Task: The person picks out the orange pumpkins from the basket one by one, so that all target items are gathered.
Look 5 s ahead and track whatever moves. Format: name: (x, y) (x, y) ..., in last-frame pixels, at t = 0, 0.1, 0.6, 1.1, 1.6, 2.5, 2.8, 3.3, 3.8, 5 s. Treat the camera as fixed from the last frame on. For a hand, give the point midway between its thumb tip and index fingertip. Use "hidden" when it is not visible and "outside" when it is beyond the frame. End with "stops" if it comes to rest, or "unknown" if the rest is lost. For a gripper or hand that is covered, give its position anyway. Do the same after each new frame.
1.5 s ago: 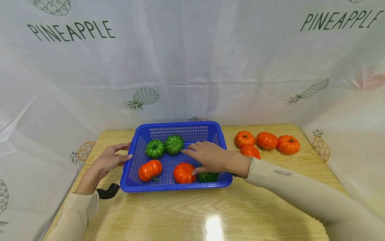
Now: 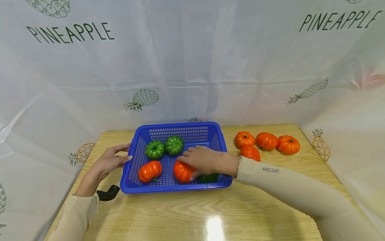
orange pumpkin: (184, 171) (184, 169) (198, 156) (220, 150) (238, 149) (268, 151) (274, 152) (278, 155) (277, 157) (272, 157)
right hand: (183, 172) (184, 170) (199, 158) (223, 151) (243, 150) (275, 153) (280, 154) (284, 157) (283, 160) (277, 159)

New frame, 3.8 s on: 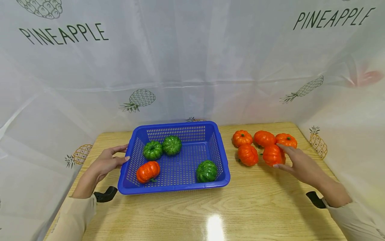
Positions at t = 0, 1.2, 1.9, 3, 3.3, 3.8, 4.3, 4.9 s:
right hand: (280, 158) (274, 158) (275, 154) (222, 152) (206, 155) (182, 157) (163, 160) (150, 168)

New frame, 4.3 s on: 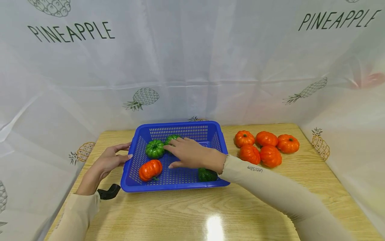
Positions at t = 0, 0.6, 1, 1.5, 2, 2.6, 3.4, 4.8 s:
orange pumpkin: (150, 170) (150, 170) (150, 171) (151, 173) (150, 175) (161, 165) (198, 153) (268, 151)
right hand: (166, 159) (153, 167) (149, 171) (153, 174) (151, 176) (162, 165) (201, 155) (276, 156)

